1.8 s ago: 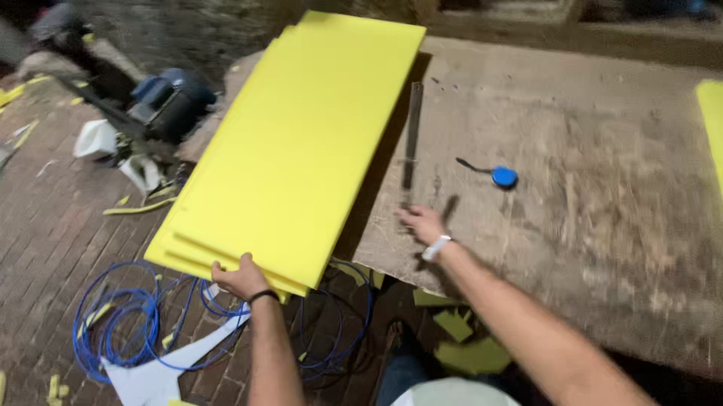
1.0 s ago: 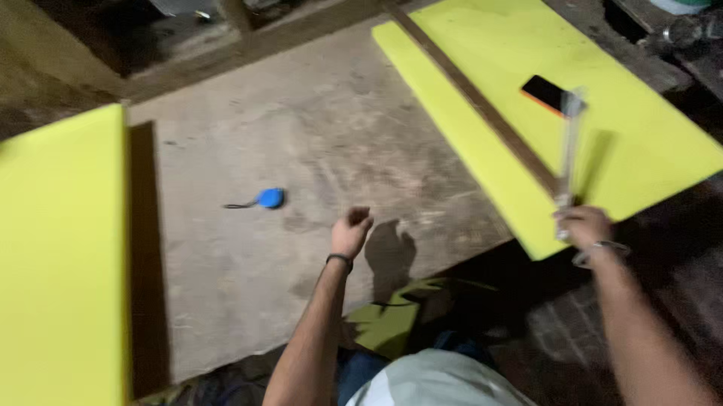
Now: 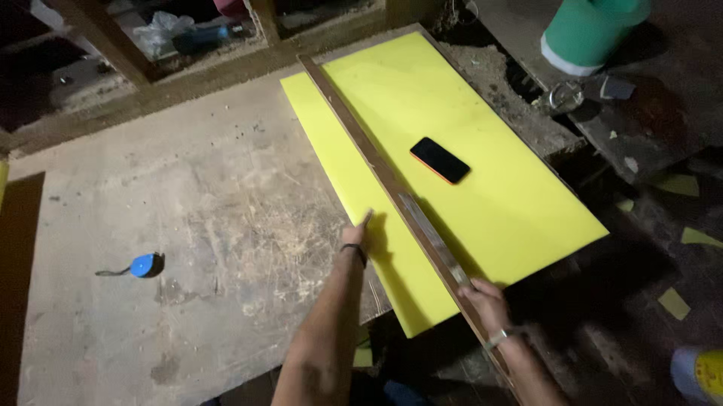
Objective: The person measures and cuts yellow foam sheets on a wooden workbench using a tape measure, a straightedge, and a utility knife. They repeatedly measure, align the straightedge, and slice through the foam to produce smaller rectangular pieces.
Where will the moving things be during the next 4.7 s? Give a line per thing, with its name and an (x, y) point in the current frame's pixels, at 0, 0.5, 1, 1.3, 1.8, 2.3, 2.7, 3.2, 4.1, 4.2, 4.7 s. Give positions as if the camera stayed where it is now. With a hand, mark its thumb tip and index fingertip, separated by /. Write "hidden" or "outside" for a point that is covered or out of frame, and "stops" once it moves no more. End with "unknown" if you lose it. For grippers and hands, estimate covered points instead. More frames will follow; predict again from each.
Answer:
yellow foam sheet: (435, 175) (356, 198) (300, 232) (295, 226) (288, 223) stops
long metal knife blade: (432, 239) (447, 244) (461, 244) (467, 233) (462, 195) (378, 221) (375, 185) (381, 200) (295, 242) (309, 238) (321, 259)
long wooden straightedge: (401, 203) (419, 198) (429, 210) (430, 203) (460, 240) stops
black smartphone with orange case: (439, 160) (439, 160) (439, 160) (439, 160) (439, 160) (291, 218) (270, 222) (243, 250) (240, 256) stops
blue tape measure: (143, 265) (143, 265) (143, 265) (143, 265) (143, 265) (143, 265) (143, 265) (143, 265) (265, 302) (278, 307) (186, 323)
left hand: (370, 212)/(364, 223) (292, 240)/(285, 238) (222, 284)/(219, 283) (206, 290)/(200, 296) (335, 249)/(292, 240) (313, 239)/(267, 226) (286, 244)/(245, 220) (263, 280)/(220, 256) (278, 312)/(281, 280) (293, 313)/(290, 284) (208, 322)/(202, 321)
right hand: (466, 289)/(461, 289) (475, 304)/(470, 306) (489, 298)/(486, 300) (492, 275)/(487, 277) (481, 243)/(484, 242) (415, 257)/(412, 254) (400, 226)/(399, 224) (406, 239)/(406, 239) (287, 300)/(296, 307) (298, 301)/(308, 303) (422, 247)/(425, 247)

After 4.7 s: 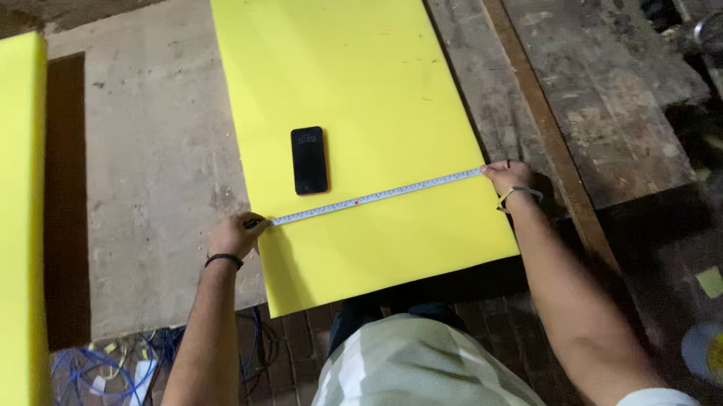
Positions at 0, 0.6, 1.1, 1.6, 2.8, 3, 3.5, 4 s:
long metal knife blade: (384, 175) (397, 202) (324, 286) (329, 287) (343, 234) (334, 212) (295, 154) (283, 130)
blue tape measure: (251, 224) (251, 229) (259, 227) (257, 229) (222, 107) (217, 83) (222, 78) (217, 75)
left hand: (268, 225)/(262, 223) (270, 227)/(265, 223) (278, 229)/(275, 221) (274, 230)/(275, 221) (251, 107)/(242, 107) (231, 83)/(235, 84) (243, 84)/(240, 85) (237, 86)/(238, 83)
right hand: (484, 171)/(488, 170) (401, 232)/(396, 219) (319, 289)/(321, 263) (324, 286)/(329, 262) (334, 229)/(343, 205) (326, 208)/(334, 185) (287, 144)/(293, 120) (274, 124)/(279, 101)

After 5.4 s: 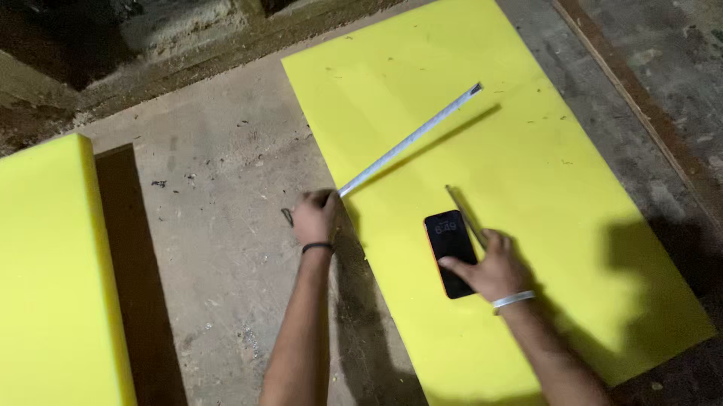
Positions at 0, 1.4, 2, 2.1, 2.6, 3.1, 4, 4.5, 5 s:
long metal knife blade: (472, 228) (667, 244) (516, 335) (511, 335) (488, 326) (499, 349) (501, 348) (504, 349) (472, 256)
long wooden straightedge: (644, 113) (605, 187) (451, 232) (448, 235) (432, 233) (449, 275) (452, 278) (447, 271) (428, 230)
blue tape measure: (325, 201) (331, 313) stops
left hand: (334, 192)/(330, 191) (345, 305)/(324, 301) (379, 298)/(361, 276) (395, 291)/(381, 266) (438, 278)/(421, 243) (445, 344)/(410, 282) (449, 349)/(412, 284) (449, 349)/(412, 283) (387, 233)/(364, 202)
right hand: (447, 262)/(490, 228) (639, 271)/(672, 251) (499, 367)/(524, 361) (492, 366)/(517, 357) (470, 356)/(496, 342) (482, 385)/(507, 347) (487, 385)/(511, 352) (485, 384)/(506, 351) (458, 280)/(466, 265)

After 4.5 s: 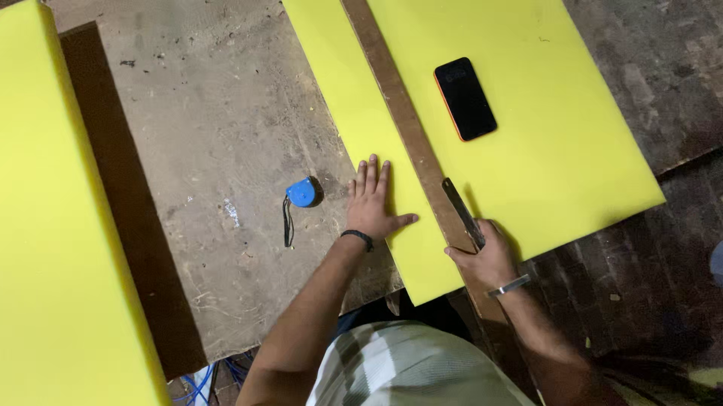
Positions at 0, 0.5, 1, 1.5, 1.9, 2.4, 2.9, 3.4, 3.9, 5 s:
long metal knife blade: (468, 221) (444, 132) (377, 13) (373, 14) (374, 14) (376, 18) (385, 50) (372, 95) (371, 36) (376, 59)
long wooden straightedge: (420, 152) (402, 108) (393, 80) (391, 80) (392, 79) (413, 116) stops
left hand: (416, 219)/(384, 160) (360, 111)/(337, 79) (350, 89)/(326, 55) (347, 87)/(324, 54) (348, 86)/(324, 52) (348, 86)/(324, 53) (332, 9)/outside outside outside outside
right hand: (448, 250)/(470, 223) (428, 156)/(438, 143) (363, 54)/(386, 31) (361, 52)/(387, 22) (362, 52)/(386, 22) (372, 42)/(391, 33) (390, 74)/(395, 50) (376, 121)/(381, 97) (367, 43)/(386, 43) (379, 78)/(392, 81)

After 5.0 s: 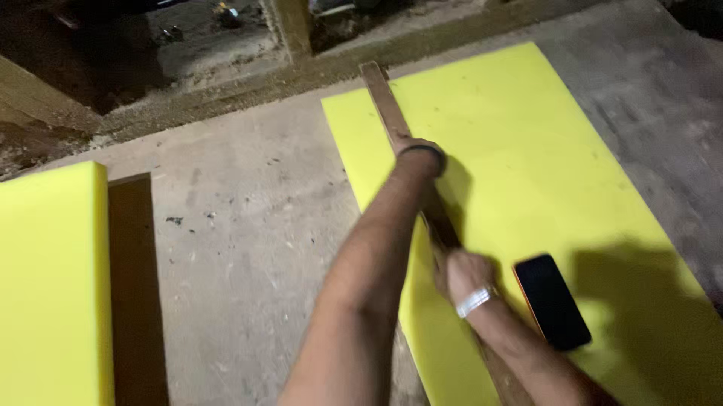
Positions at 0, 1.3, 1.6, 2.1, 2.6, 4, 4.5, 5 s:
long metal knife blade: (435, 242) outside outside outside outside (416, 180) (387, 146) (399, 183)
long wooden straightedge: (443, 237) (443, 237) (443, 237) (443, 237) (536, 289) outside stops
left hand: (434, 162)/(426, 150) outside outside outside outside (410, 259)/(382, 224) (404, 265)/(381, 232) (402, 264)/(380, 230)
right hand: (439, 264)/(453, 267) outside outside outside outside (427, 220)/(424, 191) (399, 186)/(396, 161) (409, 213)/(404, 189)

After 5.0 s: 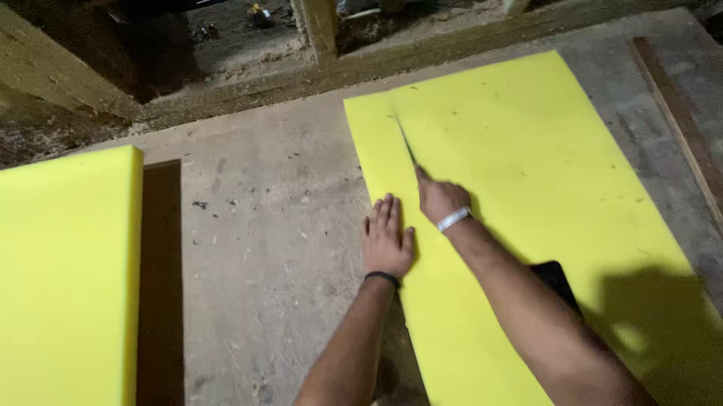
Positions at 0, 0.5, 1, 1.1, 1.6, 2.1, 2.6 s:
long metal knife blade: (413, 160) (452, 259) (499, 397) outside outside outside outside
left hand: (410, 229)/(394, 199) (436, 315)/(425, 296) outside/(458, 374) outside/(469, 400) outside outside outside
right hand: (421, 187)/(417, 166) (459, 298)/(456, 270) outside outside outside outside outside

